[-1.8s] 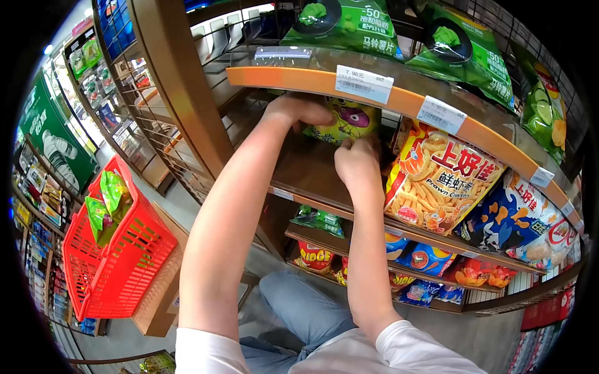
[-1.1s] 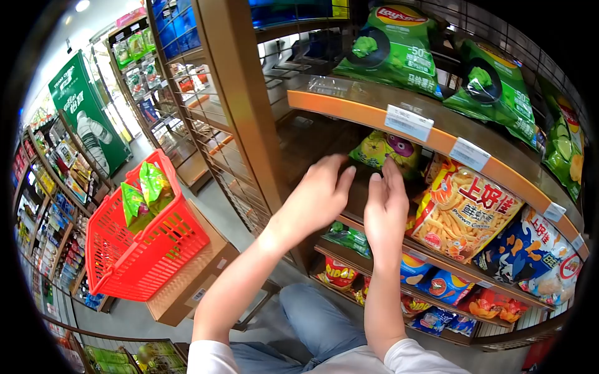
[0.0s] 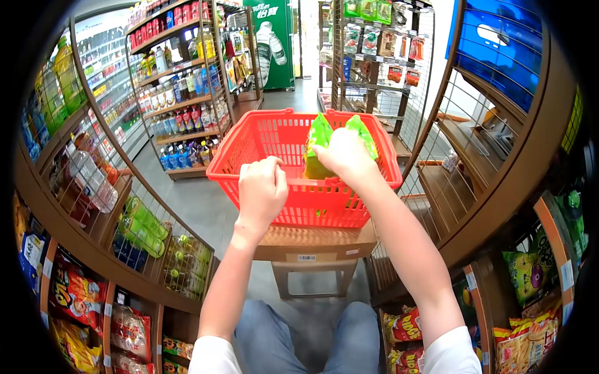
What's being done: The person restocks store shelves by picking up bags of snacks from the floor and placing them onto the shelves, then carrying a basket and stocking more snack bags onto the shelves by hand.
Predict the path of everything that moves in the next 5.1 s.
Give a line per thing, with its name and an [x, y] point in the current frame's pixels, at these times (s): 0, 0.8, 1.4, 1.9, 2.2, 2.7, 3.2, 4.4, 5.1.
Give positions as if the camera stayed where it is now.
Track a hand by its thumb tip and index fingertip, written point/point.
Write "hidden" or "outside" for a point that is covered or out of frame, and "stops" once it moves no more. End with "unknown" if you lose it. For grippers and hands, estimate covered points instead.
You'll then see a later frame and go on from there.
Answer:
green onion rings bag: [318, 148] [300, 130] [339, 117] [374, 199] [380, 206] [386, 200] [485, 286] [525, 267] [521, 263]
left hand: [279, 167]/[281, 166] [271, 150]/[256, 135] [312, 194]/[284, 122] [364, 246]/[340, 191] [370, 240]/[352, 204] [372, 231]/[354, 197] [449, 290]/[469, 266] [533, 248]/[515, 247] [340, 215]/[347, 221]
right hand: [319, 148]/[331, 148] [327, 114]/[330, 110] [435, 80]/[428, 73] [391, 220]/[402, 182] [397, 216]/[409, 189] [401, 249]/[416, 215] [499, 314]/[521, 297] [525, 283]/[538, 288] [383, 206]/[385, 197]

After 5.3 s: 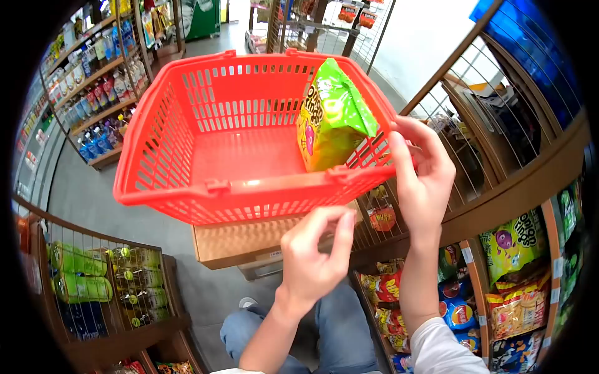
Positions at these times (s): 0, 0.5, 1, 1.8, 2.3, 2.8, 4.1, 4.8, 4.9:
green onion rings bag: [331, 117] [327, 112] [362, 49] [471, 332] [506, 321] [515, 273] [516, 250] [510, 257] [510, 257]
left hand: [345, 217]/[347, 215] [326, 212]/[330, 208] [338, 84]/[295, 30] [458, 356]/[457, 318] [503, 320]/[511, 282] [516, 265]/[528, 237] [528, 243]/[507, 230] [488, 287]/[477, 266] [464, 309]/[455, 300]
right hand: [395, 136]/[399, 121] [352, 132]/[365, 133] [432, 89]/[443, 76] [453, 373]/[465, 320] [516, 332]/[515, 320] [501, 296]/[522, 284] [523, 257]/[521, 255] [472, 346]/[473, 337] [474, 351]/[472, 343]

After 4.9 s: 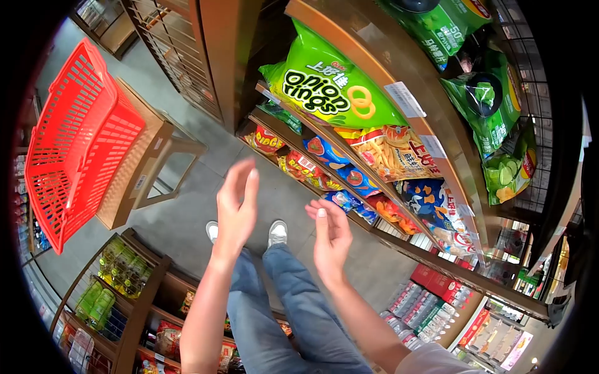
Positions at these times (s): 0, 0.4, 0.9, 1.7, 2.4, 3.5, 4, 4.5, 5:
dark green Lay's chip bag: [282, 115] [282, 115] [282, 115] [282, 115] [282, 115] [292, 106] [291, 112] [281, 138] [199, 211]
left hand: [256, 174]/[253, 161] [251, 263]/[255, 261] [269, 240]/[271, 236] [218, 247]/[223, 244] [261, 140]/[263, 138] [277, 95]/[274, 87] [262, 120]/[269, 110] [260, 139]/[254, 129] [185, 229]/[156, 223]
right hand: [318, 213]/[319, 201] [347, 230]/[337, 226] [330, 238]/[323, 233] [293, 218]/[287, 208] [284, 150]/[284, 143] [290, 118]/[313, 113] [288, 133]/[304, 125] [275, 152]/[281, 141] [207, 209]/[200, 194]

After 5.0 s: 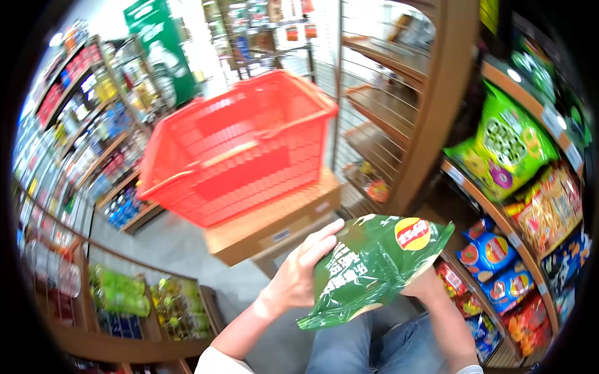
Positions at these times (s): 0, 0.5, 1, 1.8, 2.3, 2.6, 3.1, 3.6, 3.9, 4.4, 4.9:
dark green Lay's chip bag: [374, 266] [255, 177] [341, 208] hidden hidden outside [236, 38] [265, 110] [279, 126] [282, 107] [282, 112]
left hand: [346, 283]/[336, 238] [255, 237]/[218, 156] [339, 258]/[316, 210] unknown
right hand: [377, 274]/[379, 251] [295, 185]/[238, 88] [373, 187]/[358, 151] unknown

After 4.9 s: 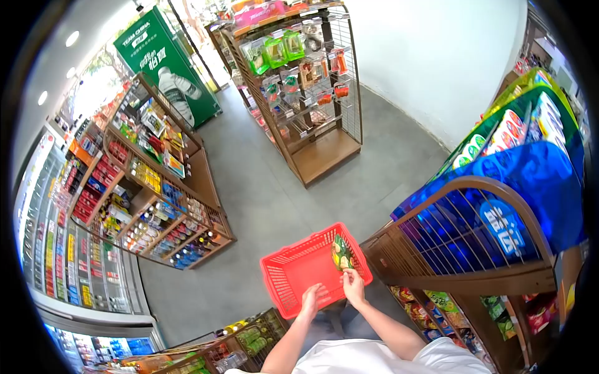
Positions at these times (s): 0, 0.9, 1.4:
left hand: [316, 285]/[320, 284] [340, 315]/[345, 314] [391, 346]/[394, 345]
right hand: [345, 274]/[344, 272] [397, 339]/[396, 336] [431, 370]/[432, 367]

